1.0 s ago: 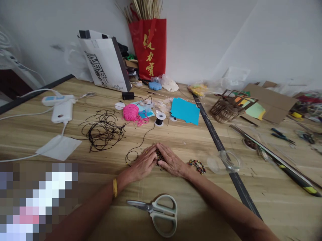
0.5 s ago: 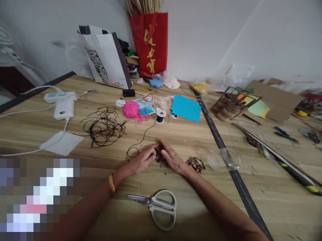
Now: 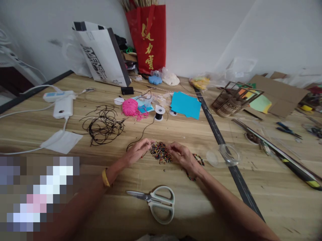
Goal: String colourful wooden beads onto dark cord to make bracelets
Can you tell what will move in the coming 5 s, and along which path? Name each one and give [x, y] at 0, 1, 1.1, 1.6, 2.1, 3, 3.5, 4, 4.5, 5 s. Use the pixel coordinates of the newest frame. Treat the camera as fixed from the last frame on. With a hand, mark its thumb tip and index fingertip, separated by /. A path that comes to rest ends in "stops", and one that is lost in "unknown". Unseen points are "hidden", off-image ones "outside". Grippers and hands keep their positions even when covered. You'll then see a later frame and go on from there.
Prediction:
small dark wooden bead: [164, 170] [162, 164] [162, 164] [162, 164] [162, 164] stops
left hand: [153, 146]/[150, 149] [162, 164]/[158, 166] [161, 165]/[159, 167] [160, 163]/[159, 165] [160, 164]/[159, 166] [160, 166]/[159, 168] stops
right hand: [169, 151]/[166, 150] [163, 166]/[163, 166] [164, 165]/[163, 165] [164, 166]/[162, 166] [163, 166]/[162, 166] [162, 168]/[162, 168] stops

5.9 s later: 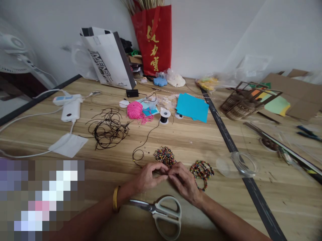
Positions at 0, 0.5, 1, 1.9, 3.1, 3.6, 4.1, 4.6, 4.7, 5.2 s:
thin clear beading cord: [145, 195] [145, 195] [144, 190] [144, 188] [144, 188] [143, 188] [142, 188] [144, 192] stops
small dark wooden bead: hidden hidden hidden hidden [152, 169] [157, 169] [162, 169] [167, 169] stops
left hand: [166, 177]/[168, 175] [165, 177]/[166, 176] [163, 170]/[163, 172] [155, 156]/[155, 159] [158, 156]/[157, 159] [153, 151]/[152, 152] [155, 154]/[154, 158] [164, 169]/[165, 171] stops
right hand: [171, 177]/[168, 177] [171, 176]/[169, 177] [173, 171]/[171, 172] [182, 164]/[181, 165] [176, 170]/[173, 171] [154, 174]/[152, 176] [157, 176]/[157, 180] [170, 172]/[169, 172] stops

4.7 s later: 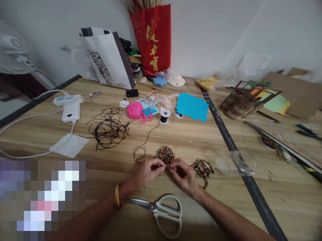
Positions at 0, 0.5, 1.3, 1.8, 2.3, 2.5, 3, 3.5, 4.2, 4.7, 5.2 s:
left hand: [165, 169]/[166, 170] [165, 169]/[165, 171] [165, 170]/[166, 172] [165, 170]/[166, 173] [165, 170]/[167, 171] [166, 171]/[167, 171] [166, 171]/[167, 167] [164, 173]/[169, 169] [165, 172]/[167, 174] [160, 163]/[161, 165] [148, 148]/[148, 148]

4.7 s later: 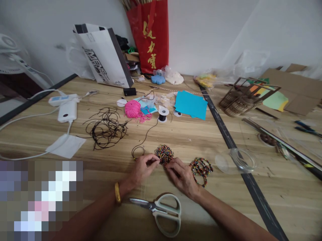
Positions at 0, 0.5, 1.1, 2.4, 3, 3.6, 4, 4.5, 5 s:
left hand: [159, 162]/[160, 164] [146, 147]/[146, 148] [147, 147]/[146, 149] [163, 167]/[164, 169] [163, 167]/[162, 170] [163, 168]/[162, 170] [163, 168]/[163, 170] stops

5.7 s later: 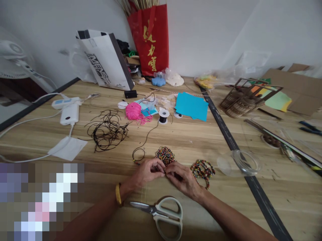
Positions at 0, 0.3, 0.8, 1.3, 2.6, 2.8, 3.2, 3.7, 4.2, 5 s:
left hand: [164, 176]/[165, 171] [164, 175]/[165, 171] [163, 177]/[164, 170] [161, 178]/[164, 175] [162, 177]/[163, 177] [162, 177]/[163, 178] [163, 179]/[166, 174] [164, 178]/[165, 176] [160, 164]/[160, 164] [162, 172]/[165, 172]

